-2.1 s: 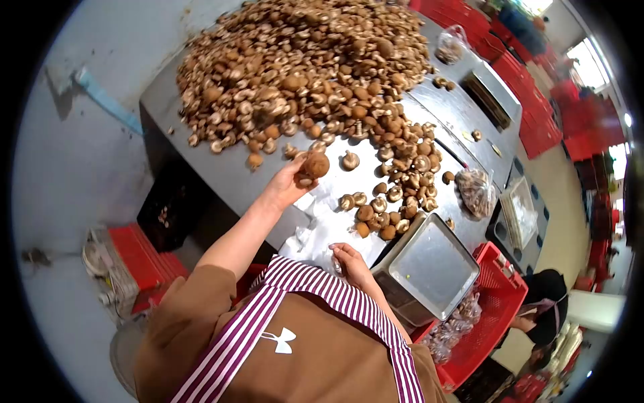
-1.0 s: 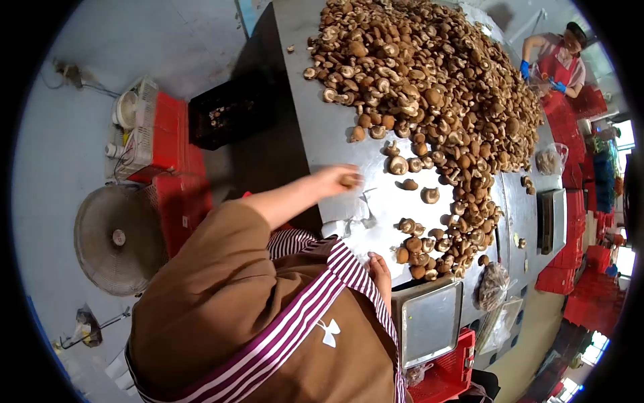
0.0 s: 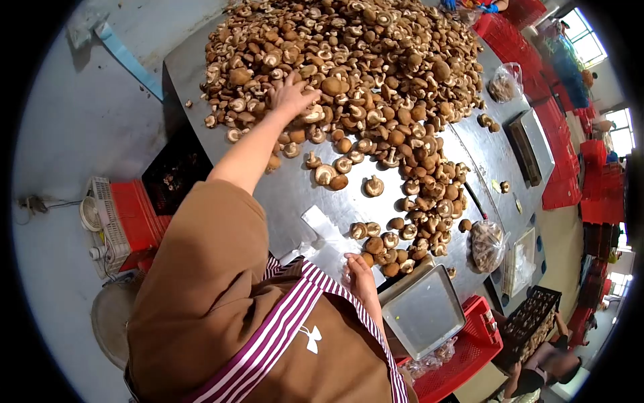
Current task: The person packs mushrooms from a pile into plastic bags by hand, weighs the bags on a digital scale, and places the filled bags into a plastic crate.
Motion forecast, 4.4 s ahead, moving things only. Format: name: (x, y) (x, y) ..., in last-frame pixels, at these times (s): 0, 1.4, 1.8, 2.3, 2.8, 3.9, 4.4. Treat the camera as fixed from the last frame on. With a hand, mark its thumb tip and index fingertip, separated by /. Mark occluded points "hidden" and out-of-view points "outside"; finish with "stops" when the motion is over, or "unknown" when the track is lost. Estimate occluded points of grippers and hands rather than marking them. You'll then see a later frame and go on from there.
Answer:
clear plastic bag: (332, 252) (329, 253) (330, 256) (337, 262) (333, 283) stops
bunch of shiitake mushrooms: (310, 109) (361, 166) (339, 182) (361, 196) (343, 203) stops
left hand: (320, 93)/(303, 79) (380, 166)/(381, 144) (290, 192)/(280, 167) (357, 180)/(352, 152) (321, 264)/(326, 258) (320, 264)/(333, 249) (300, 254)/(308, 244)
right hand: (350, 259)/(346, 257) (347, 253)/(342, 251) (345, 261)/(341, 260) (359, 264)/(355, 260) (353, 292)/(359, 270) (359, 249)/(362, 225) (369, 286)/(376, 273)

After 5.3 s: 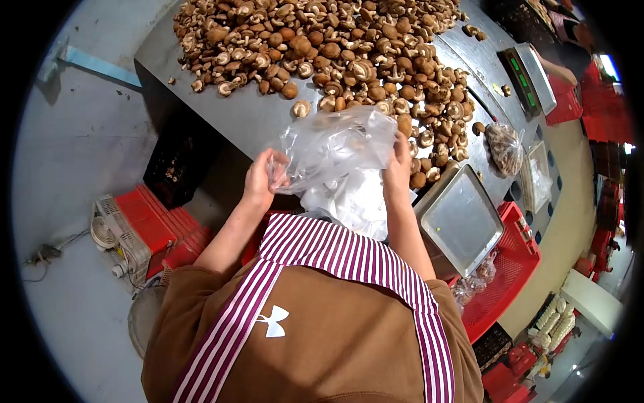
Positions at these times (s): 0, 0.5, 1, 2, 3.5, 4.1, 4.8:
clear plastic bag: (334, 149) (313, 164) (311, 154) (367, 97) (358, 116) (500, 213) (481, 244)
bunch of shiitake mushrooms: (344, 98) (344, 98) (344, 98) (385, 68) (373, 113) (526, 232) (505, 272)
left hand: (268, 149)/(283, 162) (249, 142)/(265, 152) (259, 156)/(272, 149) (354, 47)/(346, 54) (313, 113)/(315, 111) (469, 181)/(489, 172) (470, 223)/(472, 213)
right hand: (387, 140)/(387, 128) (373, 160)/(375, 150) (361, 147)/(352, 146) (413, 78)/(398, 86) (409, 129)/(399, 118) (537, 264)/(545, 246) (495, 271)/(497, 264)

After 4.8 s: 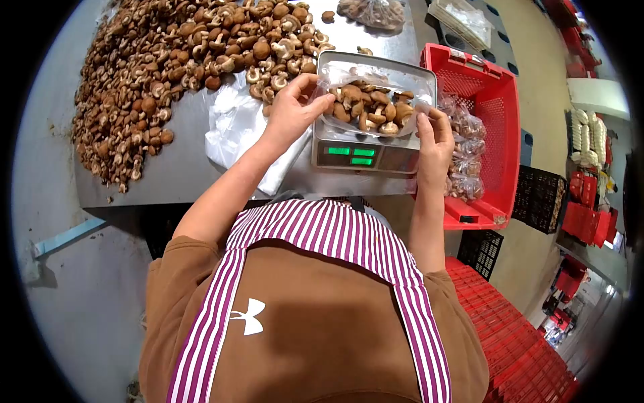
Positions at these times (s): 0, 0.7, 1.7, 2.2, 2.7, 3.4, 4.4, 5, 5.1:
clear plastic bag: (370, 105) (379, 107) (375, 93) (389, 101) (378, 106) (413, 116) (388, 109) (402, 107) (417, 106)
bunch of shiitake mushrooms: (370, 107) (381, 105) (385, 99) (401, 107) (387, 112) (441, 122) (408, 116) (426, 112) (444, 112)
mushroom with pale underside: hidden hidden (300, 62) (384, 80) hidden hidden hidden hidden hidden
left hand: (330, 98)/(327, 87) (348, 100)/(346, 72) (292, 60)/(299, 52) (352, 81)/(347, 54) (353, 79)/(327, 69) (368, 104)/(379, 90) (333, 55)/(334, 64) (344, 50)/(350, 49) (394, 67)/(395, 60)
right hand: (422, 116)/(421, 108) (448, 101)/(441, 93) (437, 105)/(430, 98) (436, 111)/(431, 104) (421, 118)/(418, 110) (435, 118)/(423, 104) (405, 116)/(398, 113) (399, 147)/(405, 141) (408, 133)/(416, 120)

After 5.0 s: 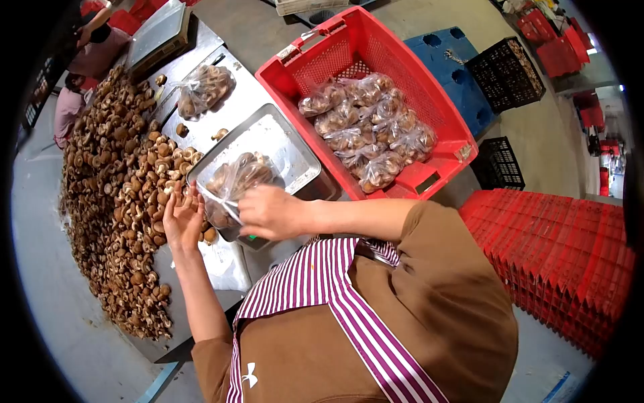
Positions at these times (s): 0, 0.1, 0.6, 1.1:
clear plastic bag: (238, 187) (234, 186) (322, 106) (352, 65)
bunch of shiitake mushrooms: (240, 187) (235, 187) (321, 109) (352, 65)
left hand: (171, 194)/(177, 182) (186, 191)/(189, 174) (262, 198)/(261, 172) (254, 180)/(255, 170)
right hand: (247, 231)/(251, 220) (245, 214)/(243, 198) (330, 90)/(324, 87) (350, 84)/(353, 72)

